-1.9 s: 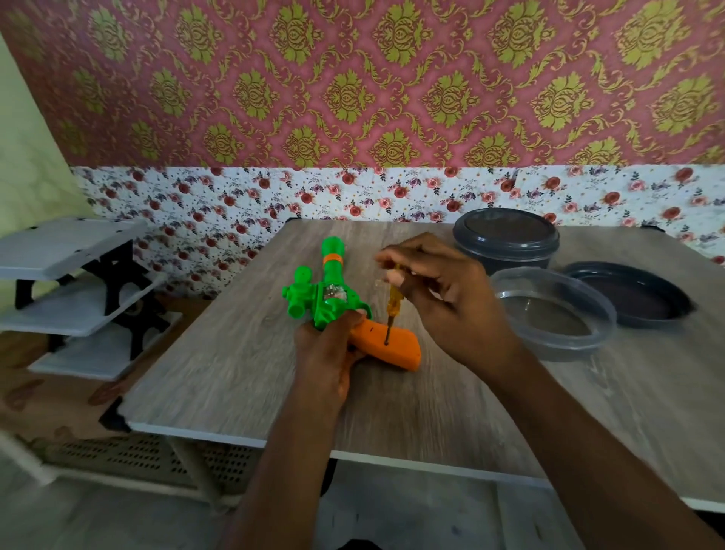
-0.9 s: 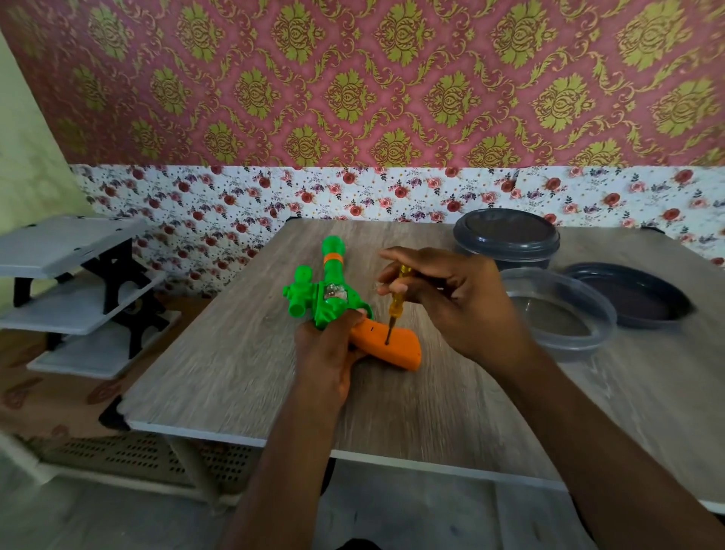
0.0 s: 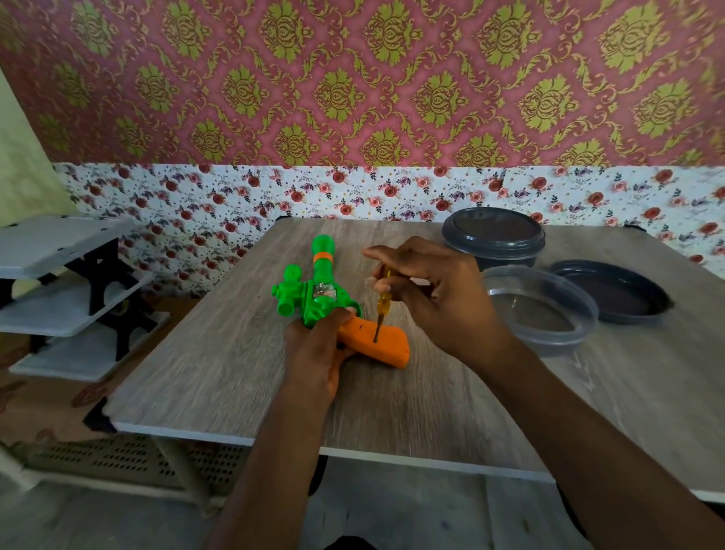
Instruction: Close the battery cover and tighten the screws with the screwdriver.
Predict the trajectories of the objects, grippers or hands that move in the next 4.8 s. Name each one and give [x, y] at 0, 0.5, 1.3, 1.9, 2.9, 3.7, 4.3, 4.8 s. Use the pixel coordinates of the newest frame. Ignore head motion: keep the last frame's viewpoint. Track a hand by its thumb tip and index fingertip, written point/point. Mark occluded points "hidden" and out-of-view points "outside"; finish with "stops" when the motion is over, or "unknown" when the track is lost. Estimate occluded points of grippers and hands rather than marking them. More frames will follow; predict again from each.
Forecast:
green and orange toy gun: [324, 302] [323, 301] [322, 301] [323, 301] [323, 299] [323, 299] [323, 297] [309, 304]
left hand: [350, 312]/[340, 304] [351, 313]/[339, 302] [352, 311]/[340, 299] [348, 312]/[339, 302] [347, 310]/[342, 301] [349, 309]/[337, 301] [348, 309]/[334, 297] [320, 306]/[293, 286]
right hand: [383, 275]/[368, 246] [388, 275]/[369, 251] [381, 280]/[360, 260] [362, 282]/[365, 273] [375, 288]/[386, 273] [393, 276]/[378, 268] [393, 276]/[380, 256] [388, 313]/[369, 304]

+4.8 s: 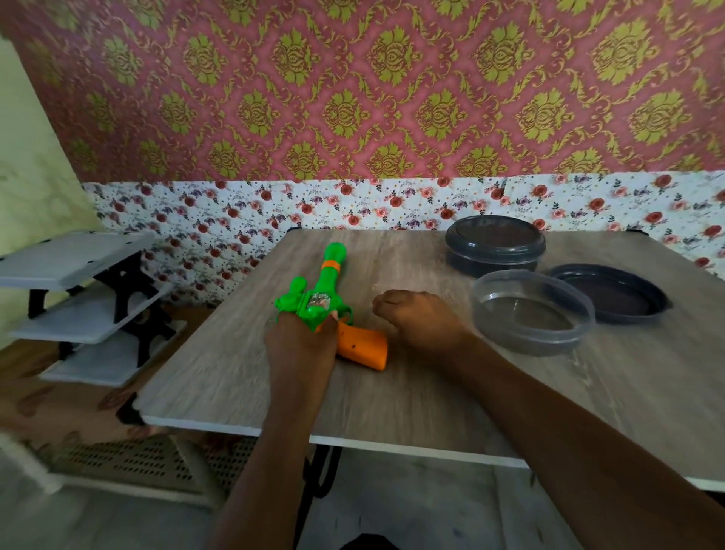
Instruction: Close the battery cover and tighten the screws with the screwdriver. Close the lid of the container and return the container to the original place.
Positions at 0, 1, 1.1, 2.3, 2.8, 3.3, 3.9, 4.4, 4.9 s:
clear round plastic container: [531, 311] [531, 311] [549, 311] [542, 329] [542, 329] [536, 333] [545, 348] [549, 337] [547, 343]
dark grey round lid: [606, 293] [606, 293] [573, 282] [491, 246] [504, 276] [501, 300] [505, 304] [506, 289] [508, 294]
left hand: [329, 309]/[304, 291] [476, 302]/[462, 284] [501, 298]/[474, 280] [499, 281]/[478, 258] [504, 270]/[502, 300] [499, 292]/[487, 305] [493, 252]/[491, 298] [561, 285]/[520, 258] [561, 296]/[520, 264]
right hand: [393, 316]/[375, 307] [579, 279]/[583, 266] [620, 289]/[631, 262] [616, 260]/[602, 256] [572, 267]/[583, 283] [577, 291]/[584, 285] [589, 260]/[566, 308] [604, 261]/[578, 314] [601, 259]/[564, 304]

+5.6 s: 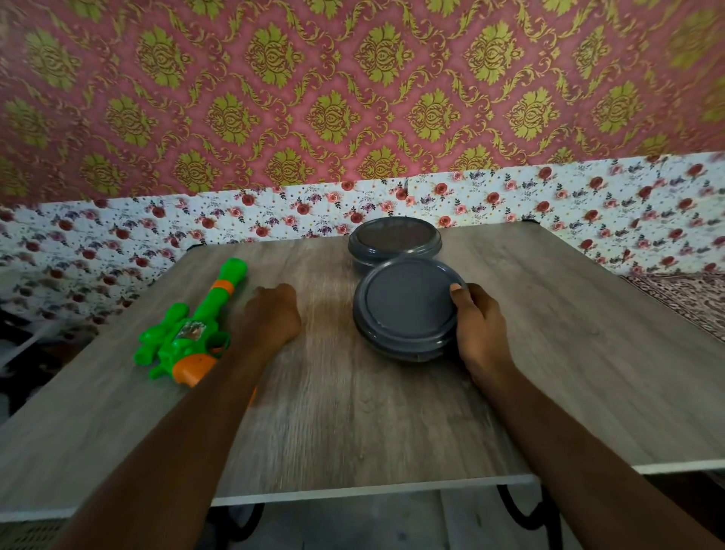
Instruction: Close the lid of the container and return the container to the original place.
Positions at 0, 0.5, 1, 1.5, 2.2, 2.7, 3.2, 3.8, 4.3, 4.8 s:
small yellow screwdriver: [299, 330] [325, 330] [287, 306] [286, 232] [195, 45] [90, 7] outside hidden hidden hidden
clear round plastic container: [409, 353] [399, 349] [351, 313] [342, 255] [288, 112] [221, 98] outside outside outside outside
dark grey round lid: [409, 303] [401, 291] [353, 268] [345, 221] [295, 83] [218, 60] [9, 86] outside outside outside
larger round container with grey lid: [394, 239] [394, 239] [401, 237] [408, 236] [398, 122] [356, 82] [198, 111] outside outside outside
left hand: [283, 312]/[280, 304] [361, 268]/[363, 297] [322, 257]/[313, 271] [315, 213]/[308, 223] [249, 74]/[241, 84] [148, 37]/[164, 64] outside outside outside outside
right hand: [460, 286]/[447, 291] [453, 276]/[436, 291] [430, 251]/[441, 267] [413, 227]/[436, 252] [413, 111]/[447, 151] [383, 67]/[401, 94] [215, 93]/[248, 114] outside outside outside

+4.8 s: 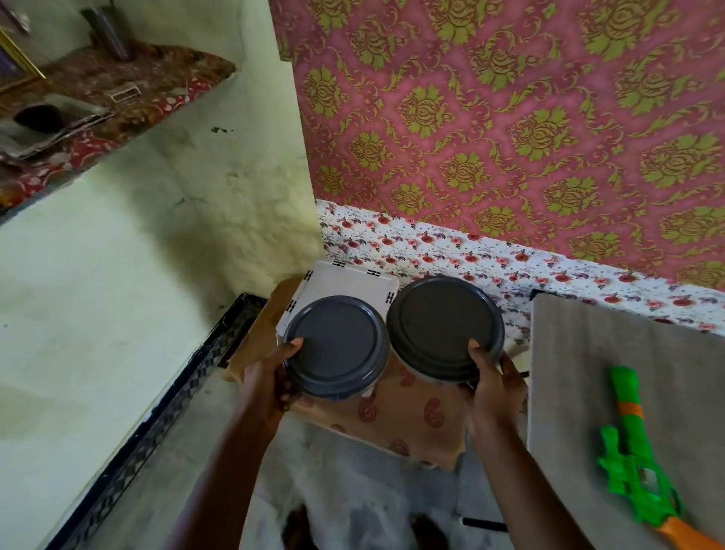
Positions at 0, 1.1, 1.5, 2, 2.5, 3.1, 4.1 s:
small yellow screwdriver: hidden [229, 361] [230, 372] [246, 386] [280, 329] [297, 312] [311, 296]
clear round plastic container: [336, 392] [266, 368] [266, 381] [285, 412] [325, 424] [334, 382] [335, 363]
dark grey round lid: [336, 344] [278, 335] [279, 347] [297, 375] [335, 393] [340, 367] [336, 361]
larger round container with grey lid: [445, 328] [358, 297] stops
left hand: [304, 344]/[302, 351] [255, 329]/[252, 337] [256, 341]/[252, 353] [271, 353]/[270, 367] [285, 332]/[284, 337] [300, 315]/[300, 316] [313, 299]/[309, 298]
right hand: [471, 343]/[480, 340] [358, 305]/[372, 313] [353, 303]/[362, 328] [311, 378]/[319, 378] [342, 404]/[349, 409] [342, 359]/[353, 379] [341, 367]/[341, 372]

